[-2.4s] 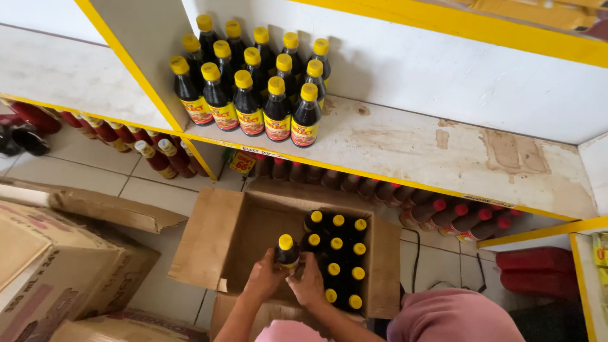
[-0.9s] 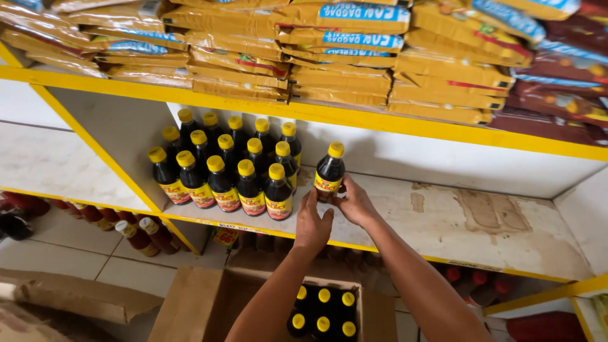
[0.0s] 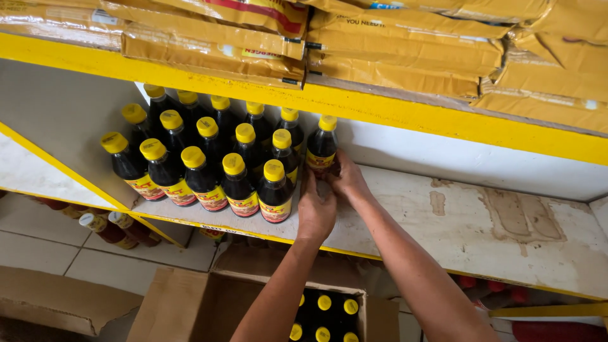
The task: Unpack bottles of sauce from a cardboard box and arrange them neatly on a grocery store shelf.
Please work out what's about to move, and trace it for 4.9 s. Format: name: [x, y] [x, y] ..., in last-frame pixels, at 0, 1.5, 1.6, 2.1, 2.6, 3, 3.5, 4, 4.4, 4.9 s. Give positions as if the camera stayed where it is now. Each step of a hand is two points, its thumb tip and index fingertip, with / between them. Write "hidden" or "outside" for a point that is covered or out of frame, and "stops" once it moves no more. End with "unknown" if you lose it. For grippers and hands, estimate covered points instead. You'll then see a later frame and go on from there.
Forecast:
dark sauce bottle with yellow cap: [321, 148] [315, 146] [316, 146] [311, 159] stops
left hand: [330, 193]/[308, 167] [323, 191]/[311, 167] [323, 190]/[310, 166] [322, 205]/[316, 179] [303, 289]/[306, 272] outside outside outside outside/[275, 322] outside/[277, 329]
right hand: [321, 175]/[327, 150] [322, 170]/[332, 151] [322, 170]/[332, 151] [323, 179]/[341, 153] [303, 257]/[304, 233] outside/[284, 334] outside outside outside outside

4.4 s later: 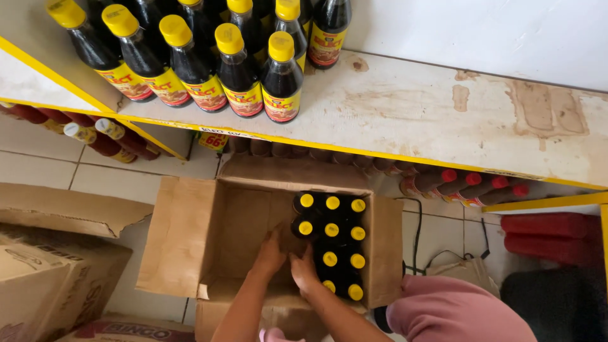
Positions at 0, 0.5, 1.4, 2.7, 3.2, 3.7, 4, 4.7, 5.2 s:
dark sauce bottle with yellow cap: [303, 228] [297, 238] [286, 247] [308, 190] [340, 84] [333, 52] [327, 41] stops
left hand: [286, 246]/[281, 220] [282, 243]/[284, 225] [275, 255]/[275, 237] [299, 247]/[279, 209] [336, 154]/[308, 109] [339, 125]/[308, 79] [338, 118]/[308, 74] [338, 112]/[309, 72] [332, 112]/[308, 71]
right hand: [290, 254]/[306, 239] [292, 252]/[302, 241] [282, 256]/[298, 233] [300, 235]/[304, 186] [328, 127]/[336, 87] [323, 88]/[334, 43] [319, 77]/[336, 34] [319, 73]/[341, 35] [323, 77]/[341, 46]

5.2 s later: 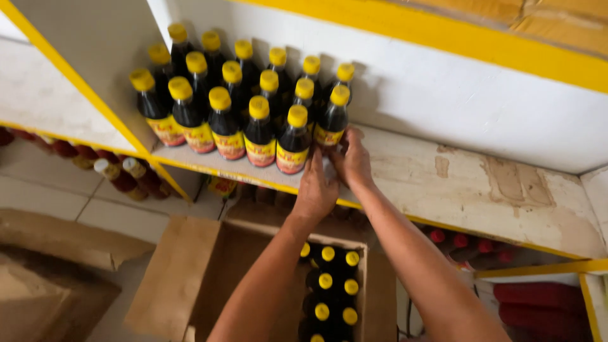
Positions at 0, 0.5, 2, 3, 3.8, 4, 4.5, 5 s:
dark sauce bottle with yellow cap: [304, 255] [304, 255] [304, 255] [294, 261] [281, 264] [274, 268] [271, 273] [285, 247]
left hand: [332, 178]/[314, 145] [306, 225]/[304, 198] [286, 272]/[276, 251] [281, 263]/[282, 254] [279, 275]/[269, 257] [274, 277]/[263, 260] [270, 293]/[258, 275] [283, 279]/[267, 257]
right hand: [326, 150]/[341, 129] [336, 172]/[351, 152] [293, 278]/[293, 274] [289, 271]/[293, 269] [274, 276]/[292, 262] [271, 281]/[285, 265] [267, 292]/[281, 271] [279, 281]/[294, 256]

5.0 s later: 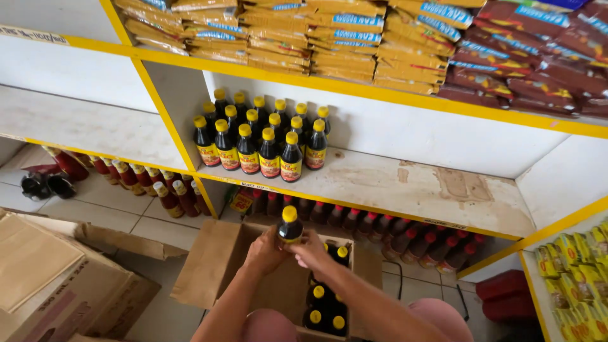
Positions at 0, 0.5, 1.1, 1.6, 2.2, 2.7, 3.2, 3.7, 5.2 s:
dark sauce bottle with yellow cap: [290, 229] [311, 181] [320, 168] [319, 165] [315, 164] stops
left hand: [288, 248]/[277, 235] [321, 198]/[298, 180] [314, 186]/[301, 172] [312, 184]/[302, 175] [309, 184]/[303, 177] [307, 186]/[301, 177] [305, 205]/[305, 195] [291, 273]/[290, 266] [294, 315]/[295, 314]
right hand: [285, 245]/[296, 235] [314, 204]/[322, 185] [316, 186]/[326, 173] [311, 181]/[324, 173] [313, 183]/[323, 169] [310, 183]/[322, 167] [319, 194]/[331, 178] [320, 255]/[321, 241] [310, 328]/[316, 323]

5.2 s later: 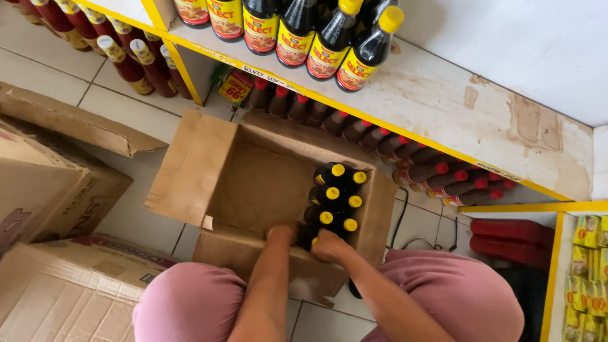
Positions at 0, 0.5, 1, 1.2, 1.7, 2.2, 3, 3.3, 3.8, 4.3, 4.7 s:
dark sauce bottle with yellow cap: [313, 241] [304, 232] [301, 236] [299, 231] [300, 205] [323, 192] [402, 109] [419, 70] [424, 50] [418, 47] [414, 39]
left hand: [295, 226]/[295, 224] [291, 235]/[295, 228] [291, 240]/[298, 230] [288, 236]/[293, 228] [290, 215]/[286, 204] [309, 206]/[306, 191] [388, 153]/[381, 115] [416, 112]/[404, 82] [406, 97]/[402, 59] [411, 97]/[400, 60] [407, 88]/[401, 50]
right hand: [315, 247]/[320, 240] [298, 236]/[315, 237] [306, 247]/[313, 239] [302, 244]/[311, 232] [299, 223]/[302, 212] [319, 230]/[330, 203] [398, 151]/[407, 122] [418, 110]/[427, 83] [419, 75]/[435, 58] [414, 71]/[434, 53] [409, 64]/[433, 42]

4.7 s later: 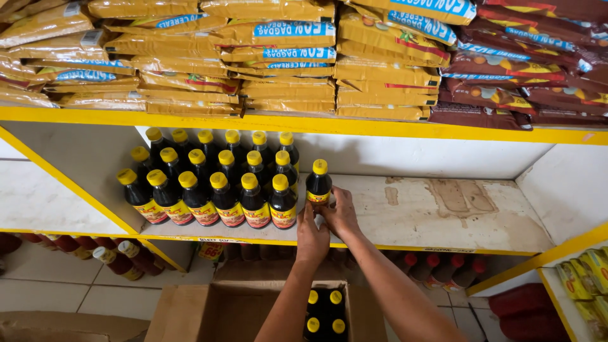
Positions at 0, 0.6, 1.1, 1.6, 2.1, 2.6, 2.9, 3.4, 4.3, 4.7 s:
dark sauce bottle with yellow cap: [318, 186] [314, 174] [312, 171] stops
left hand: [323, 225]/[307, 201] [316, 217]/[310, 190] [314, 202]/[310, 188] [314, 197]/[310, 186] [313, 193]/[309, 183] [314, 193]/[313, 184] [314, 211]/[312, 203] [306, 281]/[300, 267] outside outside
right hand: [317, 208]/[329, 187] [315, 194]/[326, 181] [319, 191]/[322, 179] [318, 191]/[319, 180] [317, 192]/[317, 177] [316, 192]/[317, 179] [317, 208]/[320, 192] [311, 276]/[312, 256] outside outside

